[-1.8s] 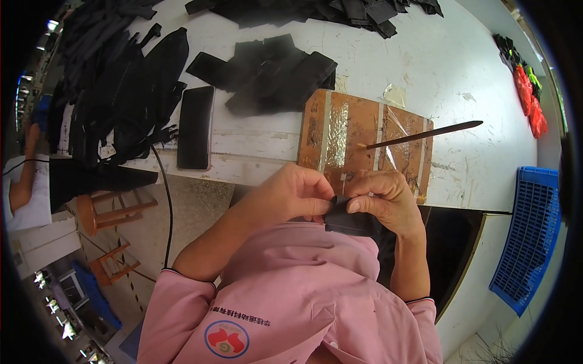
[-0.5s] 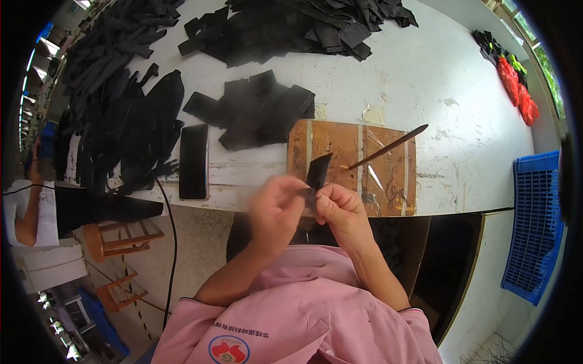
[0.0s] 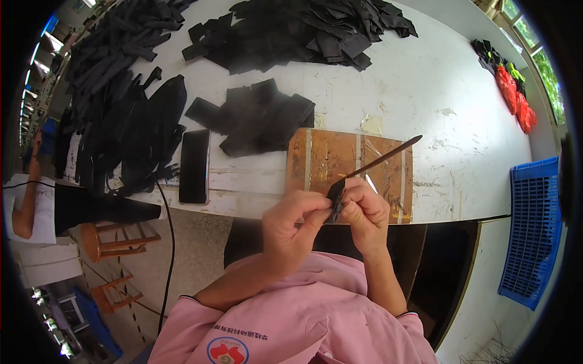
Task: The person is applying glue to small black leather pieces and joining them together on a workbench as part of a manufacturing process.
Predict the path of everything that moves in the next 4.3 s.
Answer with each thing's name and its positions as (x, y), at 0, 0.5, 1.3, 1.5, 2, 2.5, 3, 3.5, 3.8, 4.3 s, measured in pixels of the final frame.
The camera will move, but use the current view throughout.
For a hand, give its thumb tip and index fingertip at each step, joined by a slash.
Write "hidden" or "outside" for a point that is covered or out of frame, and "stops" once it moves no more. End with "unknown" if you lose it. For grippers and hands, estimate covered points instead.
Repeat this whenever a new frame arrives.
black leather piece: (335, 198) (349, 200) (362, 272) (402, 159) (412, 167) (393, 159) (379, 140) (386, 157) (375, 142) (372, 146)
left hand: (328, 212)/(325, 204) (344, 208)/(343, 194) (351, 273)/(377, 237) (385, 119)/(408, 110) (399, 172)/(397, 136) (384, 155)/(397, 133) (401, 160)/(397, 145) (396, 166)/(396, 154) (372, 124)/(386, 124) (347, 127)/(355, 126)
right hand: (341, 205)/(342, 207) (352, 203)/(358, 200) (384, 228)/(381, 229) (426, 129)/(415, 154) (397, 131)/(388, 149) (391, 142)/(382, 149) (370, 170)/(376, 165) (363, 172)/(360, 167) (368, 173)/(383, 171) (365, 164)/(378, 173)

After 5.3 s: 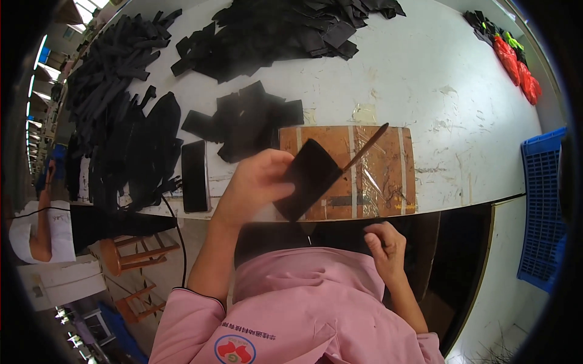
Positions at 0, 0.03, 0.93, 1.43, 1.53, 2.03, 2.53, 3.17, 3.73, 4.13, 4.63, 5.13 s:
black leather piece: (308, 179) (316, 192) (326, 211) (315, 177) (322, 183) (329, 202) (353, 205) (372, 166) (361, 107) (387, 159) (375, 141) (370, 126)
left hand: (289, 184)/(292, 157) (295, 203)/(300, 171) (320, 212)/(317, 210) (323, 211)/(314, 189) (328, 222)/(326, 200) (316, 222)/(321, 192) (339, 199)/(347, 181) (351, 132)/(406, 74) (329, 105)/(338, 99) (368, 166)/(357, 112) (364, 142)/(371, 127) (383, 148)/(384, 136)
right hand: (370, 242)/(374, 236) (355, 240)/(358, 230) (322, 229)/(334, 211) (341, 205)/(343, 198) (336, 210)/(339, 209) (338, 195)/(332, 208) (366, 198)/(369, 201) (407, 105)/(398, 138) (371, 98)/(362, 125) (372, 125)/(368, 148) (389, 122)/(381, 132) (368, 157)/(370, 144)

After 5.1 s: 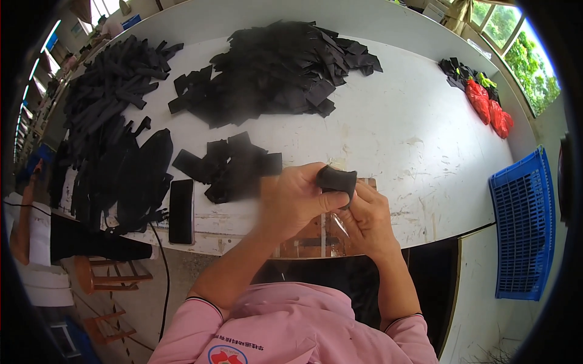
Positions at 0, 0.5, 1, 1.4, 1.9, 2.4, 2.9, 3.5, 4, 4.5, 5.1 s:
black leather piece: (336, 182) (344, 194) (328, 194) (454, 190) (374, 279) hidden hidden hidden hidden hidden hidden
black leather piece: hidden hidden hidden hidden (242, 146) (282, 208) (323, 237) (305, 241) (294, 215) (301, 220) (308, 231)
left hand: (344, 199)/(346, 190) (331, 189)/(335, 179) (309, 182)/(317, 179) (267, 147)/(269, 144) (240, 137)/(234, 133) (239, 206)/(247, 200) (301, 251)/(301, 249) (298, 245)/(299, 242) (292, 239)/(287, 229) (283, 234)/(283, 229) (308, 243)/(310, 232)
right hand: (334, 205)/(336, 195) (327, 212)/(330, 198) (324, 212)/(340, 211) (418, 198)/(397, 198) (364, 282)/(363, 292) (294, 246)/(289, 241) (314, 241)/(322, 235) (300, 260)/(310, 239) (311, 242)/(312, 237) (305, 237)/(303, 246) (316, 236)/(321, 234)

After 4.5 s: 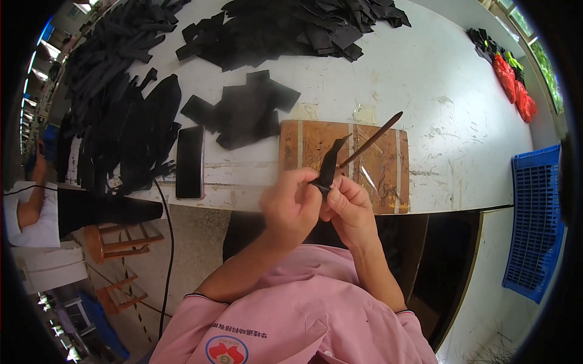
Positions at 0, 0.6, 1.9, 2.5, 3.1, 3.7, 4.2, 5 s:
black leather piece: (329, 168) (338, 180) (399, 155) (355, 123) (348, 116) (380, 131) (364, 132) (389, 241)
left hand: (307, 184)/(308, 177) (338, 195)/(341, 181) (387, 109)/(416, 81) (334, 112)/(352, 105) (344, 124)/(349, 112) (387, 152)/(384, 145) (350, 110)/(354, 105) (243, 57)/(237, 56)
right hand: (334, 189)/(330, 199) (348, 187)/(353, 185) (434, 105)/(417, 129) (367, 117)/(365, 139) (355, 158)/(376, 139) (357, 159)/(360, 153) (353, 156)/(370, 162) (385, 245)/(383, 255)

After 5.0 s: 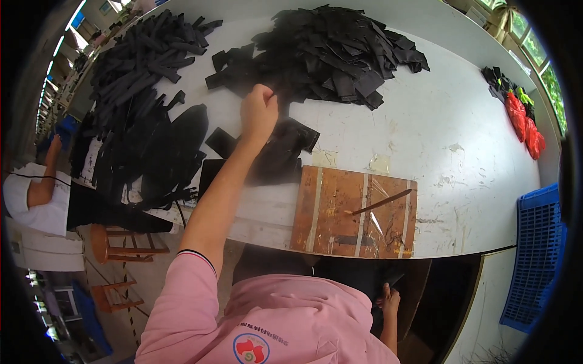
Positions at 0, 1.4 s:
black leather piece: (279, 107) (354, 235)
left hand: (274, 97)/(268, 96) (333, 231)/(333, 233)
right hand: (387, 284)/(385, 294) (348, 247)/(353, 244)

